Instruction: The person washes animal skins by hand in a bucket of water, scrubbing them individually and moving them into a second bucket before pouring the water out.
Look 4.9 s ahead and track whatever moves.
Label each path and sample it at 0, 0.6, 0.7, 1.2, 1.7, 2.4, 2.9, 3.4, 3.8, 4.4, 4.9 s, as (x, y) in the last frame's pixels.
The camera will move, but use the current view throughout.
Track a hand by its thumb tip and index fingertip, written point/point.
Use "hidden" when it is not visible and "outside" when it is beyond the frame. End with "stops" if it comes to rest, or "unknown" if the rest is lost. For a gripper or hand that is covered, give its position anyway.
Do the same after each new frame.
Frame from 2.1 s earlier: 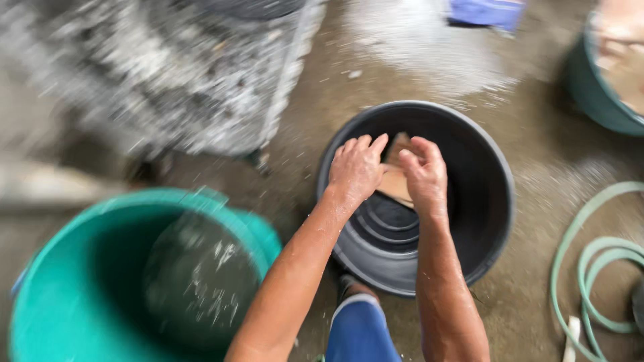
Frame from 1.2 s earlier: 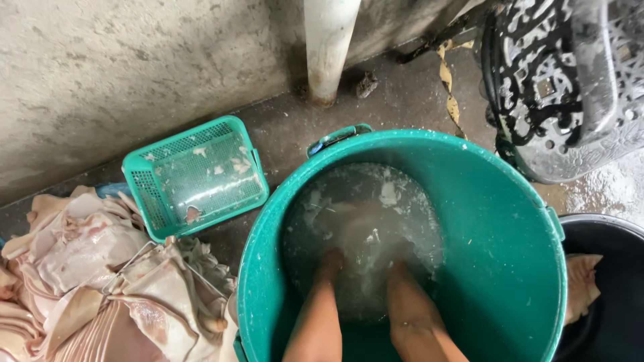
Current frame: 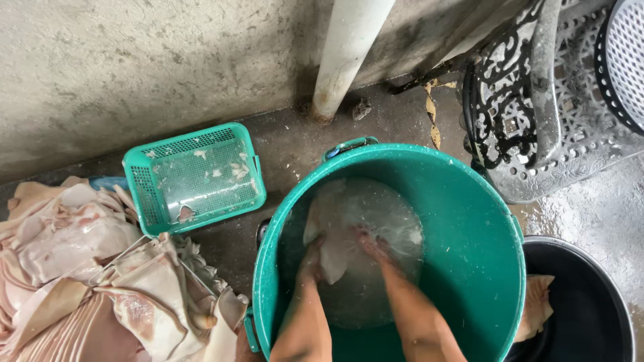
pale pink animal skin sheets with red patch: (335, 229) (342, 225) (349, 225) (340, 242) (337, 245) (319, 221) (347, 279) (347, 304) (341, 275) (350, 284) (356, 288)
left hand: (326, 230)/(340, 233) (312, 230)/(310, 235) (315, 234)/(311, 238) (321, 240)/(323, 243) (308, 225)/(319, 232) (341, 211)/(348, 225) (319, 301)/(317, 258) (312, 316)/(314, 295) (311, 311)/(291, 290) (325, 313)/(308, 288) (336, 313)/(317, 284)
right hand: (352, 243)/(358, 230) (372, 244)/(375, 239) (383, 237)/(385, 232) (375, 232)/(377, 214) (355, 227)/(364, 219) (362, 280)/(366, 257) (397, 318)/(432, 246) (383, 319)/(434, 279) (380, 302)/(431, 270) (394, 302)/(413, 289) (400, 305)/(416, 303)

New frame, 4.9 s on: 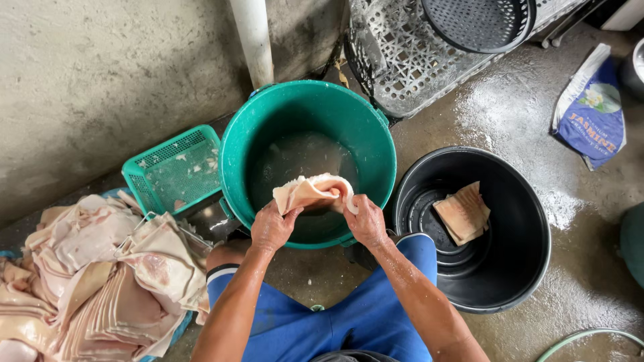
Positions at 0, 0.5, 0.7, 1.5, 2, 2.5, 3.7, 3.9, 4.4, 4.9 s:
pale pink animal skin sheets with red patch: (315, 195) (313, 193) (313, 192) (313, 194) (313, 194) (314, 194) (313, 196) (314, 196) (314, 195) (330, 192)
left hand: (302, 206)/(291, 194) (301, 206)/(288, 196) (300, 206)/(288, 196) (301, 207)/(288, 196) (300, 207)/(288, 196) (301, 207)/(289, 198) (300, 208)/(289, 193) (302, 208)/(290, 194) (302, 210)/(290, 198) (331, 199)/(320, 182)
right hand: (346, 207)/(355, 203) (344, 205)/(353, 201) (344, 204)/(353, 201) (345, 206)/(352, 202) (345, 206)/(352, 202) (345, 205)/(352, 203) (345, 208)/(351, 204) (346, 207)/(352, 204) (347, 207)/(351, 202) (374, 199)/(386, 202)

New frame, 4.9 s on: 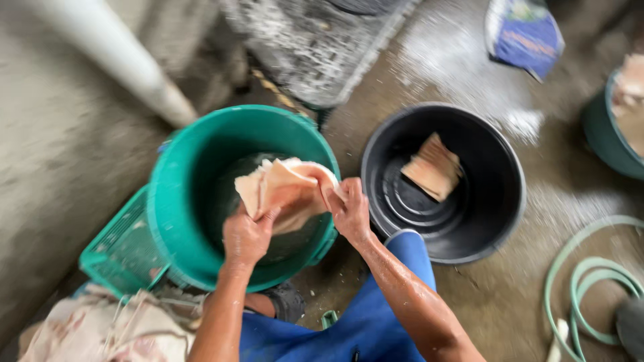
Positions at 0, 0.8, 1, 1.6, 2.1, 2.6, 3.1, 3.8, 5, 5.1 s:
pale pink animal skin sheets with red patch: (289, 193) (525, 190) (526, 188) (459, 242) stops
ridged animal skin sheets with red stamp: hidden hidden hidden hidden hidden hidden hidden (297, 208) (302, 230) (295, 230)
left hand: (278, 207)/(263, 192) (544, 172)/(529, 156) (534, 185)/(526, 151) (488, 158)/(497, 131) (282, 193)/(267, 179) (286, 242)/(286, 244) (298, 254)/(295, 256) (273, 224)/(287, 222) (280, 241)/(291, 240) (282, 243)/(293, 243)
right hand: (329, 191)/(342, 191) (579, 204)/(592, 209) (564, 215)/(585, 213) (513, 156)/(523, 151) (305, 184)/(311, 173) (325, 212)/(342, 209) (312, 216)/(327, 214) (301, 189)/(304, 190) (320, 217)/(327, 212) (320, 217)/(328, 211)

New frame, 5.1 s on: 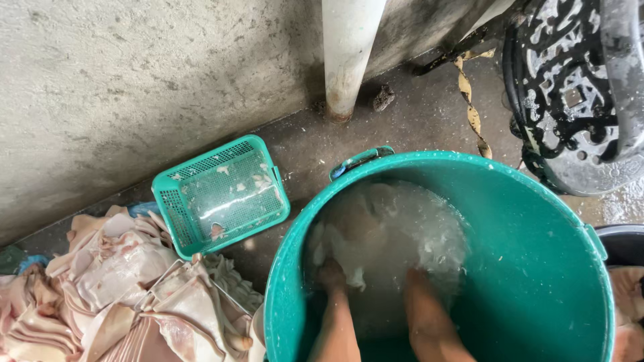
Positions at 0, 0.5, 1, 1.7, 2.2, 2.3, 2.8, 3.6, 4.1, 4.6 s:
ridged animal skin sheets with red stamp: (352, 231) (366, 221) (362, 228) (353, 225) (355, 227) (356, 226) (367, 258) (337, 302) (337, 298) (337, 296)
left hand: (337, 245)/(347, 246) (335, 248)/(343, 248) (335, 241)/(342, 239) (339, 240)/(342, 239) (343, 230)/(339, 227) (344, 232)/(335, 227) (325, 305)/(317, 261) (299, 343)/(287, 313) (299, 344)/(279, 310) (298, 344)/(275, 314)
right hand: (386, 226)/(394, 222) (387, 214)/(397, 208) (398, 228)/(394, 220) (380, 209)/(383, 209) (382, 233)/(386, 221) (385, 230)/(395, 210) (413, 299)/(416, 263) (394, 338)/(392, 317) (392, 334)/(390, 312) (391, 332)/(392, 309)

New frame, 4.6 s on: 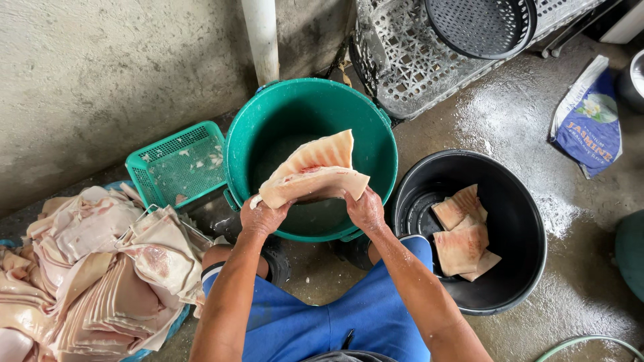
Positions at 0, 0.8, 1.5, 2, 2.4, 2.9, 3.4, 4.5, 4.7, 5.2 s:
ridged animal skin sheets with red stamp: (316, 174) (313, 171) (312, 169) (311, 169) (312, 168) (311, 168) (312, 171) (548, 210) (537, 208) (460, 222)
left hand: (294, 199)/(280, 192) (293, 197)/(278, 190) (291, 196)/(277, 189) (290, 196)/(275, 190) (291, 194)/(276, 187) (289, 195)/(275, 188) (290, 199)/(279, 193) (538, 197)/(533, 182) (530, 203)/(524, 173) (528, 191)/(543, 168)
right hand: (346, 192)/(346, 182) (343, 189)/(344, 181) (343, 188)/(343, 178) (341, 187)/(342, 178) (341, 187)/(341, 178) (341, 188)/(342, 178) (344, 191)/(345, 178) (558, 237)/(562, 232) (544, 242)/(549, 247) (548, 200)/(554, 201)

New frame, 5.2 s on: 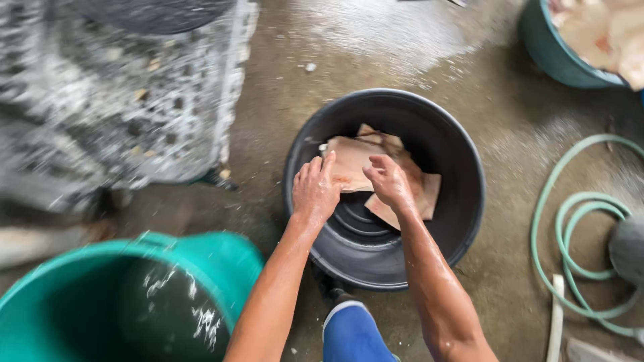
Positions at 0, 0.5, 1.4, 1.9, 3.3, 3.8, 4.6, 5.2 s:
small pale animal skin piece: hidden hidden hidden (220, 324) outside outside outside outside
left hand: (340, 188)/(331, 152) outside (242, 358)/(235, 360) (216, 349)/(212, 337) outside outside outside outside
right hand: (367, 168)/(373, 158) outside/(132, 343) (227, 346)/(232, 319) (238, 319)/(239, 300) outside outside outside outside

